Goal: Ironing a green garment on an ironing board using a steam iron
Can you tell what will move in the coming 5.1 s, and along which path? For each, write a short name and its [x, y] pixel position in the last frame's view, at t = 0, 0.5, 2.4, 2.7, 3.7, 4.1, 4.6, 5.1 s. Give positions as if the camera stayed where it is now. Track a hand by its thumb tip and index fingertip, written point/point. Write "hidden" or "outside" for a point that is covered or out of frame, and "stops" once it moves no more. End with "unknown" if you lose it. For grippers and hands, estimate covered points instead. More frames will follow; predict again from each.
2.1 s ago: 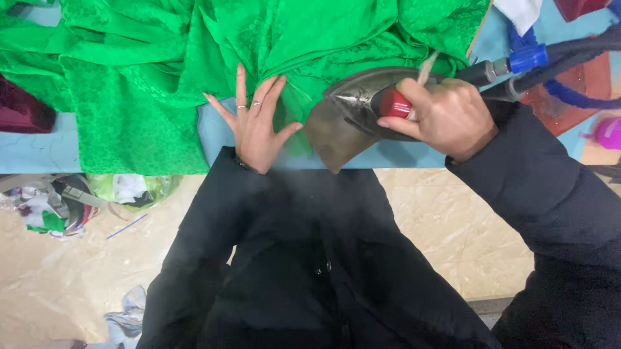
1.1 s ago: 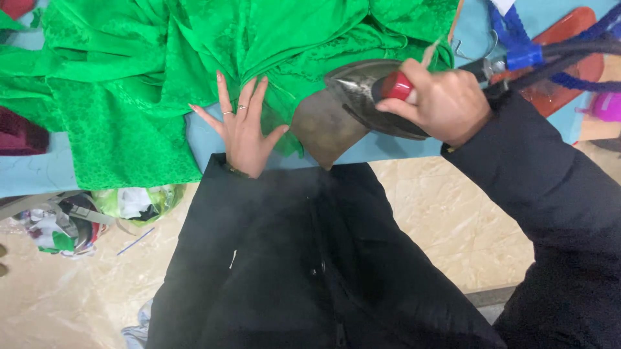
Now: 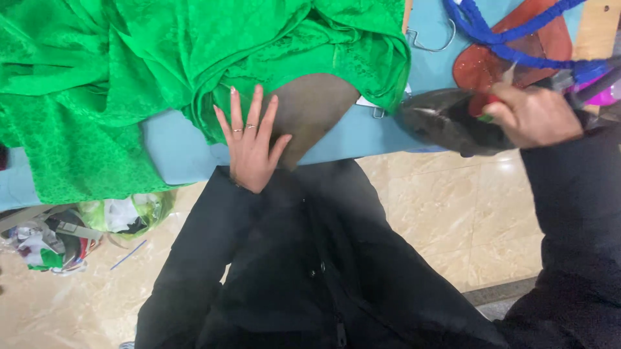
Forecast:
steam iron with red handle: [471, 118] [507, 73] [481, 84] stops
green patterned garment: [243, 50] [250, 41] hidden [243, 15] [262, 42] [253, 45] [256, 45] [274, 33]
right hand: [483, 106]/[497, 100] [516, 60]/[531, 55] unknown

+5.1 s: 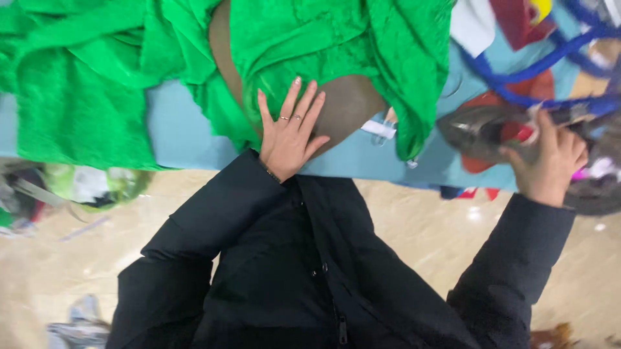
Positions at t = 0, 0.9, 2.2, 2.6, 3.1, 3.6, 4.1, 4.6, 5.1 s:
steam iron with red handle: [500, 134] [403, 113] [291, 146] [350, 138] [403, 105] [361, 105] [320, 114] [299, 126] [348, 144]
green patterned garment: [306, 44] [306, 55] [283, 57] [283, 57] [293, 51] [293, 50] [288, 46] stops
left hand: [331, 139]/[325, 93] [314, 140]/[285, 110] [212, 155]/[211, 148] [220, 153]/[215, 147] [274, 105]/[278, 102] [250, 107]/[252, 98] [206, 112]/[210, 107] [199, 111]/[206, 106] [221, 110]/[225, 104]
right hand: [500, 154]/[543, 111] [413, 103]/[419, 75] [304, 154]/[312, 126] [362, 143]/[366, 111] [409, 101]/[426, 75] [368, 110]/[385, 84] [329, 128]/[344, 100] [307, 146]/[328, 118] [355, 158]/[361, 131]

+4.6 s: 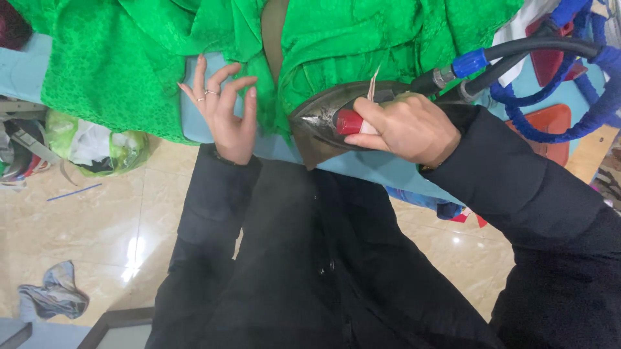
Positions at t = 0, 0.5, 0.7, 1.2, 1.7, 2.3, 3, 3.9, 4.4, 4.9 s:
steam iron with red handle: [354, 118] [399, 143] [459, 166] [520, 165] [528, 178] stops
green patterned garment: [344, 41] [344, 41] [344, 41] [354, 37] [363, 30] [279, 66] [280, 25] outside outside [339, 30]
left hand: [251, 87]/[257, 84] [268, 91]/[273, 86] [283, 104]/[289, 92] [281, 104]/[299, 96] [310, 72]/[311, 65] outside/[47, 201] outside [206, 139]/[204, 126] [226, 56]/[229, 45] [318, 159]/[306, 143]
right hand: [348, 140]/[375, 116] [392, 160]/[400, 135] [473, 166]/[474, 160] [567, 150]/[556, 162] [407, 133]/[428, 104] [468, 85]/[444, 74] [329, 24]/[322, 28] [526, 14]/outside unknown

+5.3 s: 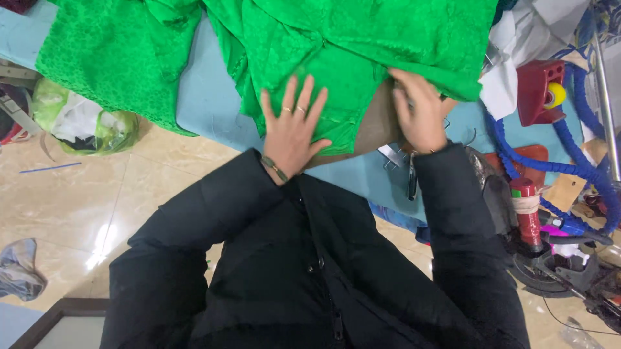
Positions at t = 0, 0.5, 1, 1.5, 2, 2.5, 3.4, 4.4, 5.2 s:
steam iron with red handle: [505, 202] [505, 202] [505, 202] [505, 202] [495, 204] [383, 136] [357, 128] [408, 185] [391, 135]
green patterned garment: [344, 53] [338, 53] [335, 59] [335, 66] [331, 74] [320, 68] [314, 68] [314, 68] [316, 82]
left hand: [330, 143]/[326, 92] [325, 144]/[322, 117] [339, 146]/[332, 130] [339, 161]/[343, 146] [335, 168]/[347, 147] [331, 162]/[333, 149] [291, 118]/[288, 88] [291, 118]/[290, 116] [356, 55]/[374, 64]
right hand: [401, 90]/[394, 69] [383, 81]/[379, 72] [336, 150]/[337, 119] [497, 162]/[537, 145] [499, 197]/[510, 176] [374, 143]/[395, 114] [343, 132]/[375, 115] [389, 192]/[418, 174] [360, 153]/[393, 147]

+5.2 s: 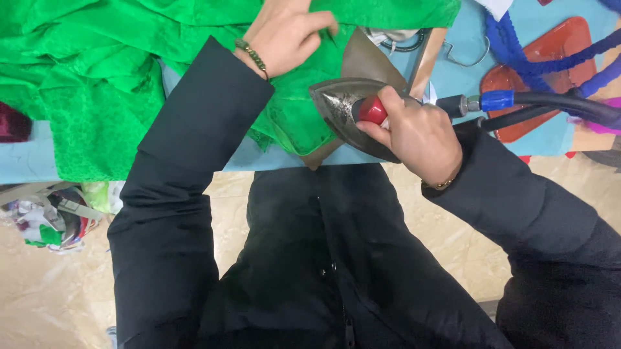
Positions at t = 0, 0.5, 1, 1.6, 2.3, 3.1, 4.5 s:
steam iron with red handle: [367, 114] [381, 105] [382, 117] [397, 126] [352, 103] [423, 133] [529, 129]
green patterned garment: [281, 82] [290, 68] [291, 72] [279, 63] [285, 62] [300, 75] [248, 50]
left hand: [311, 30]/[334, 30] [324, 16]/[350, 24] [316, 13]/[344, 13] [306, 123]/[296, 98] [291, 113]/[285, 100] [333, 141]/[331, 134] [225, 108]/[201, 87]
right hand: [359, 127]/[390, 107] [375, 119]/[408, 103] [376, 129]/[406, 110] [396, 138]/[419, 99] [341, 111]/[363, 77] [413, 143]/[425, 114] outside

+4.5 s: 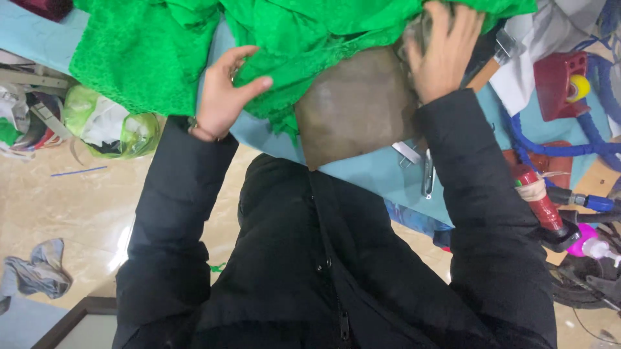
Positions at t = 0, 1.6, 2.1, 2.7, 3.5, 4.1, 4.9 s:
green patterned garment: [320, 37] outside outside outside [247, 47] [238, 46] [259, 46]
left hand: [270, 78]/[258, 51] [300, 130]/[283, 120] unknown
right hand: [408, 34]/[428, 9] outside/[269, 10] unknown

